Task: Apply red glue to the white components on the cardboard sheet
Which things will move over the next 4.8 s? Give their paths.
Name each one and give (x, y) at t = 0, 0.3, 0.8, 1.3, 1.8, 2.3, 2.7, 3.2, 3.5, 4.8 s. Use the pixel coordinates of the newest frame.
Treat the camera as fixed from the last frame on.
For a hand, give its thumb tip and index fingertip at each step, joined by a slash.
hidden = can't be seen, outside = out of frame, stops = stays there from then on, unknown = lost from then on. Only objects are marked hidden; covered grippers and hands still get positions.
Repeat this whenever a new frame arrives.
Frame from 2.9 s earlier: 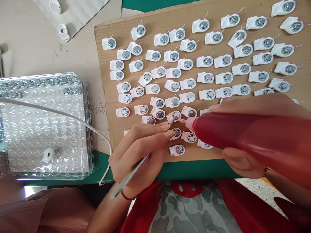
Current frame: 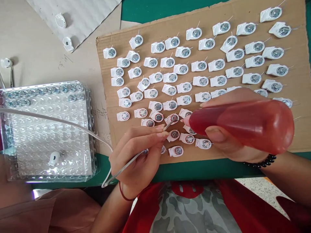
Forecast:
metal tweezers: (140, 153) (141, 154) (140, 154) (140, 155) (140, 155) (140, 155) (140, 155) (141, 156) (140, 156) (222, 215)
left hand: (161, 134)/(165, 136) (161, 135)/(165, 137) (160, 135)/(165, 137) (161, 134)/(167, 137) (160, 136)/(165, 137) (161, 135)/(166, 137) (160, 135)/(166, 139) (161, 135)/(167, 137) (161, 135)/(166, 137) (222, 184)/(232, 195)
right hand: (199, 127)/(200, 128) (196, 127)/(199, 128) (200, 127)/(202, 129) (203, 129)/(206, 127) (202, 128)/(199, 125) (201, 125)/(201, 120) (200, 126)/(201, 117) (195, 128)/(208, 123) (193, 129)/(195, 118) unknown

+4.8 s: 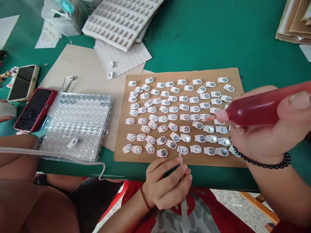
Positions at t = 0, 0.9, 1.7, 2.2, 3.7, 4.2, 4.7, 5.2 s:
red glue squeeze bottle: (267, 107) (231, 125) (201, 135) (201, 136) (201, 135) (203, 135) stops
metal tweezers: (183, 194) (181, 180) (182, 178) (183, 179) (180, 178) stops
left hand: (188, 174)/(191, 180) (183, 166)/(187, 166) (185, 166)/(188, 166) (185, 165)/(188, 166) (183, 164)/(188, 164) stops
right hand: (293, 91)/(235, 110) (223, 125)/(207, 122) (186, 139)/(188, 131) (186, 139)/(188, 131) (185, 139)/(191, 136) stops

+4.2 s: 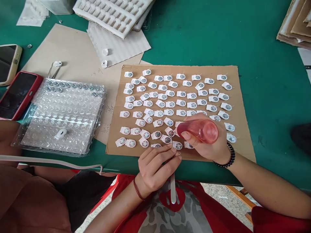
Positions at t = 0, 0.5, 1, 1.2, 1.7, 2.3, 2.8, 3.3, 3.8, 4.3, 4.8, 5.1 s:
red glue squeeze bottle: (198, 130) (198, 130) (199, 131) (199, 131) (200, 132) (240, 130) (221, 132) (198, 138) stops
metal tweezers: (173, 172) (172, 172) (172, 172) (172, 172) (171, 172) (156, 163) (157, 128) (158, 121) stops
left hand: (177, 158)/(182, 159) (177, 158)/(181, 159) (176, 158)/(181, 158) (176, 158)/(181, 159) (177, 158)/(181, 158) (164, 149)/(173, 153) (168, 130)/(165, 116) (167, 126)/(164, 121) (168, 126)/(165, 123) stops
right hand: (180, 134)/(186, 131) (182, 133)/(187, 130) (182, 133)/(187, 131) (182, 133)/(187, 131) (182, 133)/(187, 132) (225, 128)/(210, 123) (210, 131)/(200, 127) (181, 140)/(185, 135) (180, 141)/(184, 136) (180, 142)/(184, 139) stops

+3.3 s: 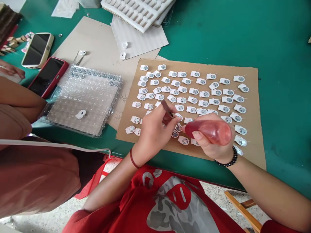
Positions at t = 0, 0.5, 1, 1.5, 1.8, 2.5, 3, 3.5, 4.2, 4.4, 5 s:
red glue squeeze bottle: (208, 131) (206, 131) (207, 132) (208, 133) (208, 132) (210, 130) (221, 122) outside (262, 109) (241, 114) (207, 123)
metal tweezers: (169, 113) (171, 112) (171, 112) (171, 112) (170, 111) (170, 112) (171, 112) (163, 169) (181, 182) (182, 180) (182, 179)
left hand: (176, 118)/(175, 113) (178, 118)/(175, 115) (179, 118)/(176, 115) (179, 118)/(176, 115) (177, 118)/(177, 115) (177, 118)/(176, 115) (178, 119)/(176, 116) (180, 152)/(185, 153) (191, 170)/(192, 174) (191, 168)/(193, 172) (190, 168)/(193, 171)
right hand: (191, 132)/(195, 128) (189, 133)/(193, 129) (189, 133)/(193, 132) (189, 133)/(194, 131) (190, 132)/(195, 131) (191, 130)/(196, 128) (208, 119)/(207, 119) outside/(308, 121) (263, 98)/(237, 117) (231, 107)/(217, 114) (193, 122)/(197, 123)

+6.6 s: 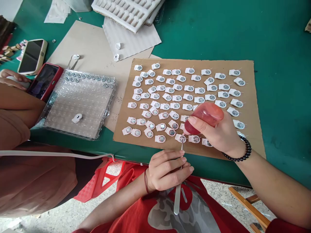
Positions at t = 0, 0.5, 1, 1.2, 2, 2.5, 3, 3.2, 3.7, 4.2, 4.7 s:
red glue squeeze bottle: (203, 118) (204, 118) (205, 118) (205, 118) (205, 118) (249, 96) (215, 116) (209, 119) (204, 122) stops
metal tweezers: (179, 177) (179, 177) (179, 177) (179, 177) (178, 177) (165, 175) (160, 142) (162, 139) (164, 138) stops
left hand: (188, 166)/(191, 169) (187, 166)/(191, 168) (187, 164)/(191, 169) (187, 165)/(191, 168) (187, 165)/(191, 168) (177, 160)/(182, 162) (172, 141)/(172, 136) (174, 138)/(175, 135) stops
right hand: (188, 120)/(191, 121) (188, 119)/(193, 121) (189, 119)/(195, 123) (189, 119)/(195, 123) (187, 118)/(195, 123) (239, 88)/(234, 102) (201, 113)/(202, 116) (194, 118)/(198, 121) (185, 124)/(191, 126) (182, 127)/(190, 126) (182, 129)/(189, 126)

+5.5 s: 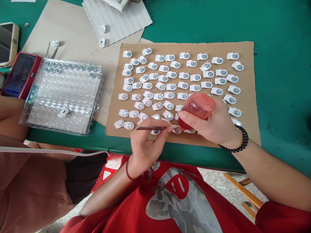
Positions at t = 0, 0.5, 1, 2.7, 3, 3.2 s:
red glue squeeze bottle: (196, 111) (197, 110) (197, 110) (268, 72) hidden hidden
metal tweezers: (155, 128) (155, 128) (155, 127) (150, 124) (142, 133) (176, 158)
left hand: (169, 127)/(169, 126) (169, 127)/(169, 126) (169, 127)/(169, 126) (165, 125)/(162, 122) (164, 129)/(158, 127) (185, 142)/(190, 142)
right hand: (175, 116)/(183, 116) (177, 113)/(184, 115) (177, 115)/(184, 115) (229, 78)/(220, 96) unknown

